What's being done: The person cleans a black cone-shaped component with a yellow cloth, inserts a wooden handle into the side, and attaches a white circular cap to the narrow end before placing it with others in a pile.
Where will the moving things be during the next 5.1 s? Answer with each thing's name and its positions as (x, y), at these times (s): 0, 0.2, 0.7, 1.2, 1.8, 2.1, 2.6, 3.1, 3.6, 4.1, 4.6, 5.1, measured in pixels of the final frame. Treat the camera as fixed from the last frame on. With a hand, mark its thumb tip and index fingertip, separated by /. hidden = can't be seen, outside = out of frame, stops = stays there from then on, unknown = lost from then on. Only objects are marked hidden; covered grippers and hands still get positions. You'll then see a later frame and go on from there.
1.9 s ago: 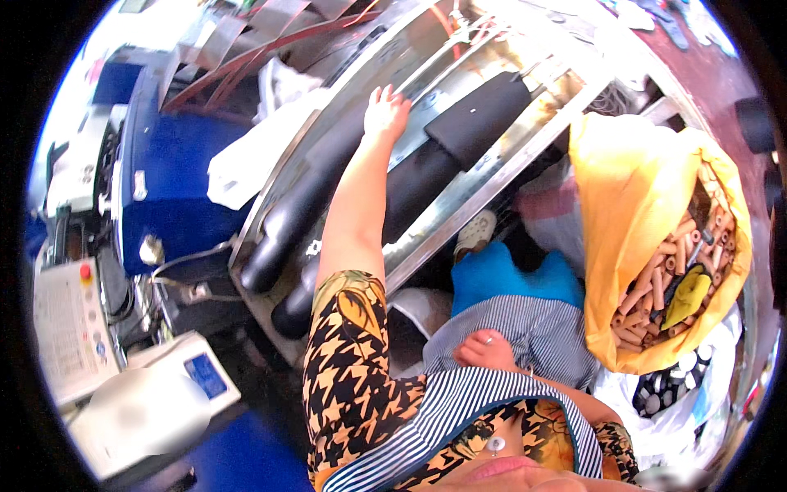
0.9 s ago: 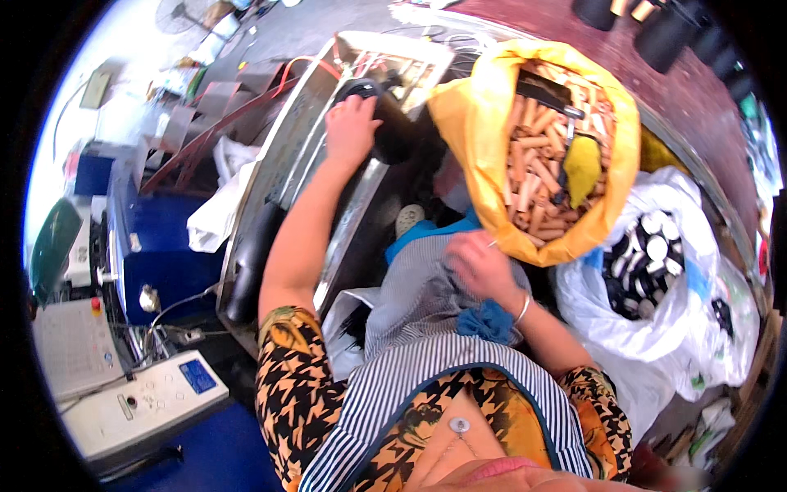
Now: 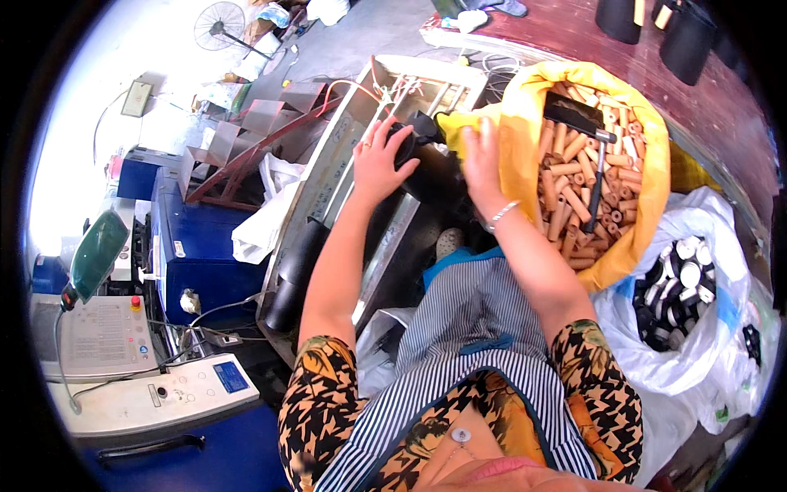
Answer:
black cone-shaped jug shell: (428, 166) (413, 161) (425, 152) (396, 183) (420, 189) (433, 200) (435, 323) (484, 294) (474, 292) (470, 300) (490, 303) (507, 300)
yellow and grey cloth: (465, 128) (418, 128) (444, 152) (416, 158) (475, 206) (501, 196) (516, 336) (522, 309) (618, 194) stops
wooden handle: hidden hidden hidden hidden hidden hidden hidden hidden hidden (467, 311) (461, 339) (461, 332)
left hand: (416, 163)/(411, 128) (412, 160)/(407, 126) (432, 145)/(419, 120) (400, 221)/(389, 212) (339, 217)/(354, 214) (390, 268)/(381, 263) (377, 260)/(404, 275) (443, 303)/(438, 282) (421, 310)/(417, 291) (402, 281)/(426, 283) (417, 319)/(437, 314) (426, 312)/(445, 306)
right hand: (469, 128)/(472, 115) (417, 132)/(419, 118) (446, 144)/(442, 145) (419, 169)/(409, 142) (451, 221)/(473, 181) (504, 193)/(498, 173) (530, 333)/(513, 329) (554, 309)/(523, 298) (552, 195)/(545, 186) (478, 322)/(470, 303) (467, 353)/(466, 335) (458, 344)/(462, 331)

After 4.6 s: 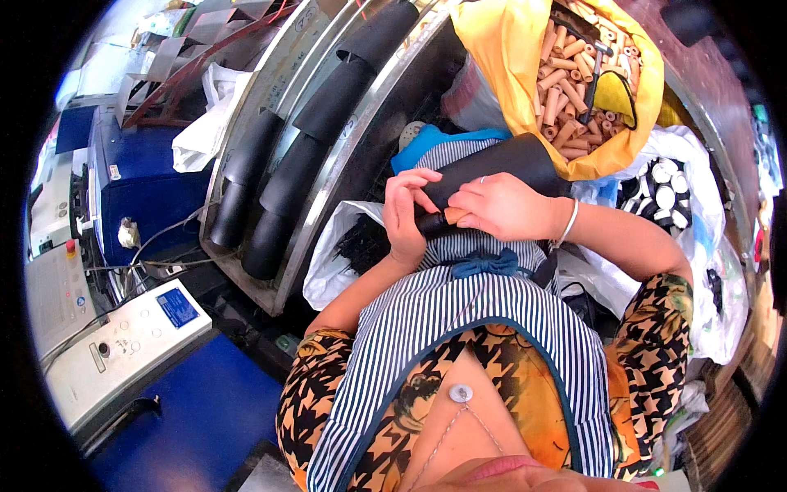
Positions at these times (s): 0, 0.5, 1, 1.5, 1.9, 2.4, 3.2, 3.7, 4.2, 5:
black cone-shaped jug shell: (486, 176) (509, 175) (503, 193) (379, 98) (429, 111) (391, 116) (403, 108) (465, 158) (462, 166) (420, 188)
wooden handle: (455, 215) (454, 204) (453, 194) (338, 150) (398, 156) (375, 168) (375, 168) (402, 145) (404, 151) (351, 172)
white and black round cap: hidden hidden hidden hidden (586, 154) (449, 130) (489, 128) hidden hidden hidden
left hand: (402, 189)/(425, 185) (416, 178)/(434, 175) (453, 224)/(439, 184) (361, 159)/(370, 153) (411, 143)/(433, 141) (391, 157)/(408, 157) (402, 161)/(415, 154) (404, 169)/(408, 144) (407, 173)/(406, 147) (341, 199)/(332, 181)
right hand: (464, 232)/(460, 212) (452, 221)/(457, 205) (578, 151)/(579, 145) (620, 206)/(636, 217) (567, 172)/(594, 148) (475, 160)/(471, 122) (454, 148)/(492, 116) (572, 256)/(570, 260) (571, 293)/(578, 292) (528, 216)/(535, 190)

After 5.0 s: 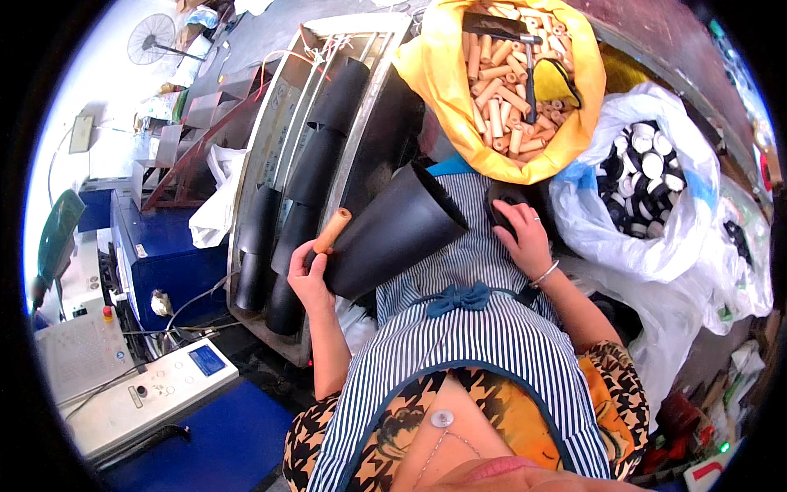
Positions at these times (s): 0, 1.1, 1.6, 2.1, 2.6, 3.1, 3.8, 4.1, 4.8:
black cone-shaped jug shell: (393, 231) (376, 207) (433, 227) (649, 2) outside stops
wooden handle: (332, 230) (417, 254) (578, 107) (659, 30) outside stops
white and black round cap: hidden (283, 261) (598, 11) hidden hidden hidden hidden hidden hidden
black round base disc: (507, 204) (454, 163) hidden hidden hidden hidden hidden hidden hidden
left hand: (325, 254)/(315, 241) (385, 280)/(382, 274) (414, 206)/(402, 182) (433, 209)/(432, 201) (413, 211)/(410, 208) (417, 197)/(413, 188) unknown
right hand: (498, 231)/(498, 204) (442, 135)/(424, 147) (443, 205)/(450, 178) (671, 16)/(670, 25) (582, 2)/outside (374, 200)/(359, 189) (380, 234)/(374, 231) (391, 224)/(385, 222) (399, 224)/(393, 222)

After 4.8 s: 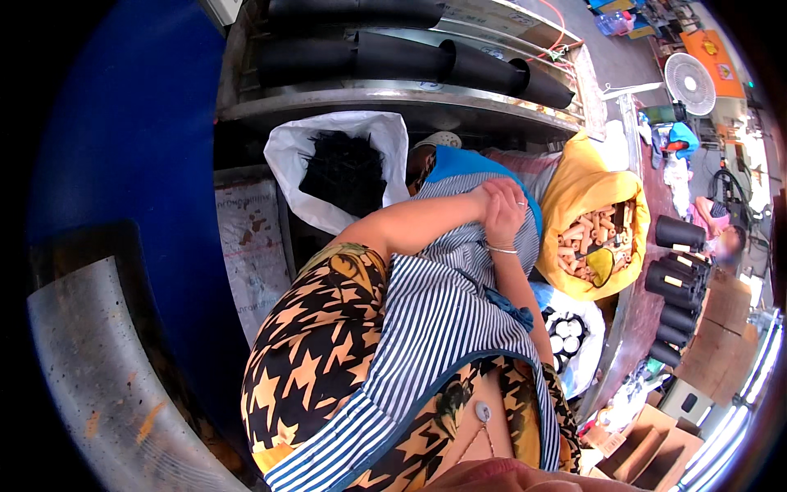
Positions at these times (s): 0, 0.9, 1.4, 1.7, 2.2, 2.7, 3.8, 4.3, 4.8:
black cone-shaped jug shell: hidden (258, 203) (258, 203) (272, 236) (275, 246) (222, 238) (355, 164) (464, 59) (502, 26)
right hand: (494, 194)/(489, 185) (481, 186)/(474, 176) (428, 191)/(430, 172) (429, 183)/(431, 178) (433, 189)/(435, 183) (424, 183)/(426, 175) (414, 161)/(422, 133) (450, 187)/(452, 182) (450, 198)/(454, 192)

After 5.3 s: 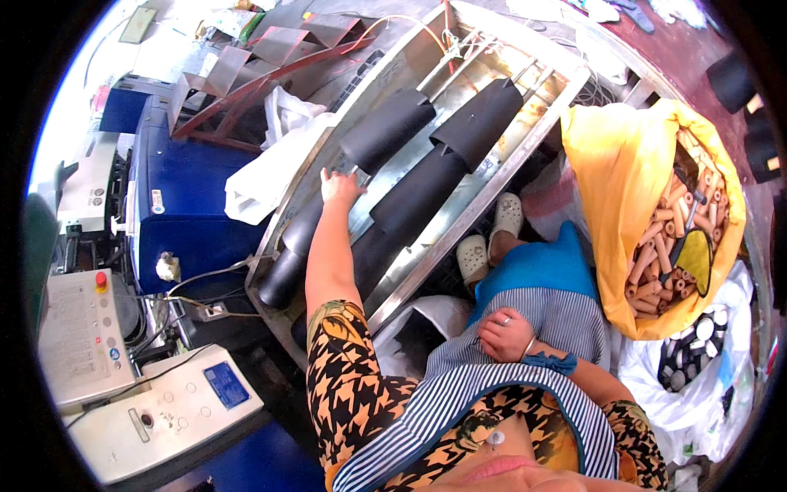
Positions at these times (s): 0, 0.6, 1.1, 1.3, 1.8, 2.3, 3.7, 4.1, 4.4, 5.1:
yellow and grey cloth: (694, 258) (694, 258) (694, 258) (694, 258) (694, 258) (694, 258) (694, 258) (697, 248) (591, 279) (400, 276)
black cone-shaped jug shell: (387, 129) (387, 129) (387, 129) (387, 129) (387, 129) (389, 130) (396, 115) stops
black cone-shaped jug shell: (307, 225) (288, 233) (388, 306) (382, 301) (391, 317) (390, 318) (407, 304) (399, 305) (402, 311) (389, 300)
left hand: (363, 186)/(352, 178) (268, 228)/(257, 210) (378, 325)/(363, 306) (379, 330)/(374, 312) (374, 183)/(378, 171) (350, 150)/(343, 139) (394, 311)/(365, 280) (378, 291)/(366, 271) (371, 300)/(367, 277) (372, 293)/(366, 271)
right hand: (485, 345)/(483, 335) (485, 337)/(489, 333) (461, 337)/(454, 322) (406, 342)/(380, 322) (415, 357)/(400, 353) (407, 361)/(398, 360) (524, 284)/(520, 268) (703, 246)/(706, 247) (612, 267)/(604, 259) (409, 256)/(402, 257)

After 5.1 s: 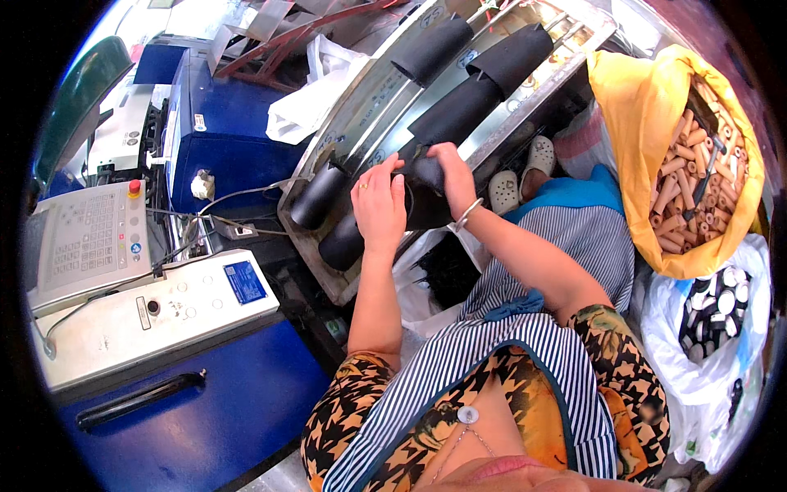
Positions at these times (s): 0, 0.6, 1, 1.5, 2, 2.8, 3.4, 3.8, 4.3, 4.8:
yellow and grey cloth: (428, 172) (437, 198) (552, 133) (534, 107) (685, 245) (727, 202) hidden hidden hidden hidden
black cone-shaped jug shell: (416, 194) (452, 187) (468, 200) (482, 219) (596, 248) (575, 270) (568, 272) (603, 276) (603, 281) (598, 270)
wooden handle: hidden hidden hidden hidden hidden (696, 217) (549, 277) hidden hidden hidden
left hand: (400, 180)/(396, 158) (437, 266)/(407, 250) (501, 317)/(462, 296) (407, 233)/(440, 222) (521, 254)/(518, 225) (500, 222)/(521, 234) (508, 225)/(537, 244) (533, 250)/(548, 261) (531, 225)/(547, 243) (517, 215)/(533, 229)
right hand: (438, 155)/(432, 159) (427, 265)/(416, 234) (552, 131)/(504, 116) (572, 138)/(529, 119) (713, 209)/(693, 190) (701, 222)/(710, 218) (550, 301)/(553, 280) (544, 315)/(556, 295) (556, 296)/(565, 283) (542, 282)/(555, 263)

